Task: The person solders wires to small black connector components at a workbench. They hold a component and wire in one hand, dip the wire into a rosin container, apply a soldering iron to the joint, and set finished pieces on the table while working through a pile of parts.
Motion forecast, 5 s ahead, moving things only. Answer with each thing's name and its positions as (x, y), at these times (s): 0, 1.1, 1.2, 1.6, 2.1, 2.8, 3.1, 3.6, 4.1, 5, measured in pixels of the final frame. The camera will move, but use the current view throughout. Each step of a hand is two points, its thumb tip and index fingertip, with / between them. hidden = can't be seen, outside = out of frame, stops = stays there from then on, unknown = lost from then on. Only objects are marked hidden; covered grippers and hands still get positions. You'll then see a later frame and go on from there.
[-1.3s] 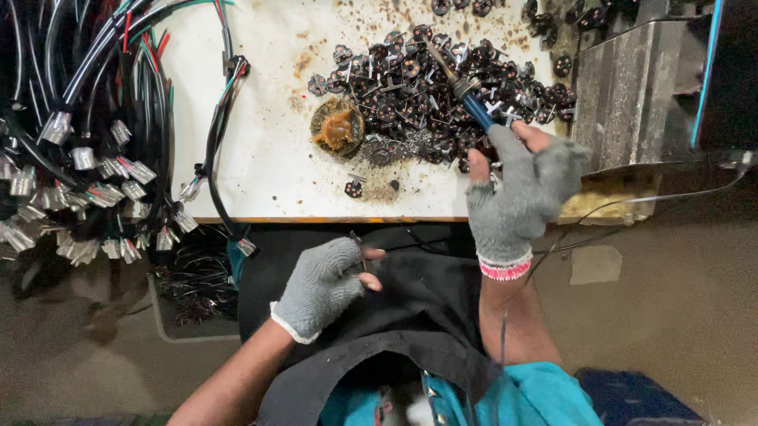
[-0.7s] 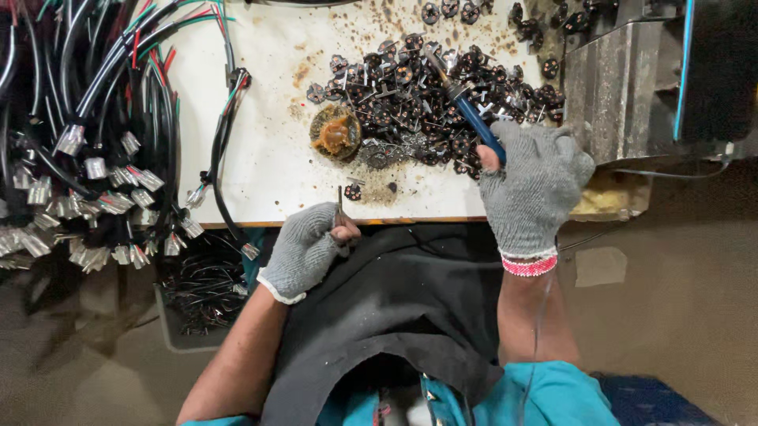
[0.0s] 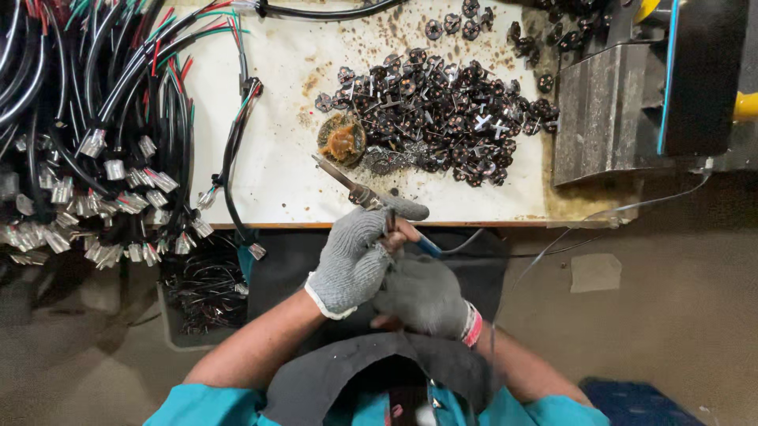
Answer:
blue-handled soldering iron: (381, 209) (522, 173) (514, 170) (479, 192) (418, 233) (412, 227) (450, 209) (449, 190) (448, 191) (464, 178)
thin metal tweezers: (391, 221) hidden hidden (355, 171) (341, 192) (357, 194) (376, 193) (374, 198) (378, 211) (371, 202)
small round black connector: (360, 196) (360, 196) (360, 196) (370, 199) (364, 215) (390, 224) (408, 226) (406, 208) (408, 225) (427, 194)
left hand: (404, 235)/(411, 239) (384, 200)/(369, 188) (389, 188)/(369, 171) (383, 186)/(363, 185) (364, 205)/(354, 216) (362, 208)/(358, 220) (367, 219)/(369, 212) (364, 218)/(359, 215) (365, 221)/(356, 222) (361, 214)/(359, 208)
right hand: (381, 314)/(383, 291) (533, 195)/(519, 168) (527, 193)/(508, 157) (462, 207)/(461, 167) (380, 239)/(383, 211) (378, 214)/(385, 217) (395, 211)/(439, 190) (403, 180)/(449, 154) (406, 187)/(447, 157) (415, 176)/(448, 154)

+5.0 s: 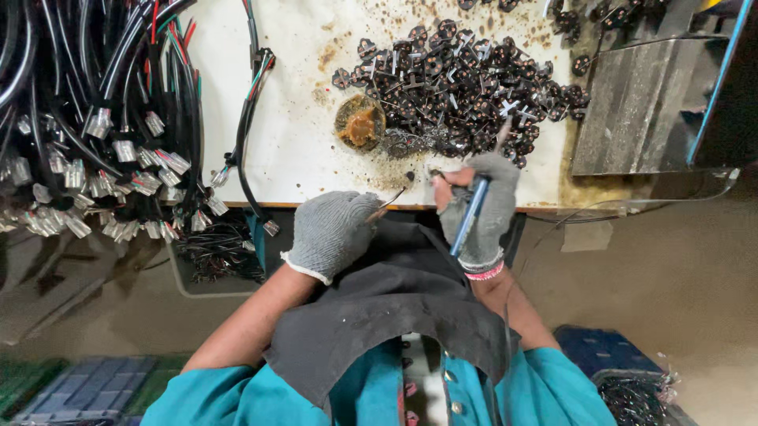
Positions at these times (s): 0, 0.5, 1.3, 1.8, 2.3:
blue-handled soldering iron: (480, 192) (467, 195) (455, 206) (496, 188) (459, 200)
small round black connector: (436, 175) (421, 184) (409, 197) (449, 170) (416, 188)
right hand: (432, 183)/(467, 168) (426, 188)/(465, 169) (416, 193)/(450, 178) (441, 173)/(482, 158) (421, 185)/(459, 170)

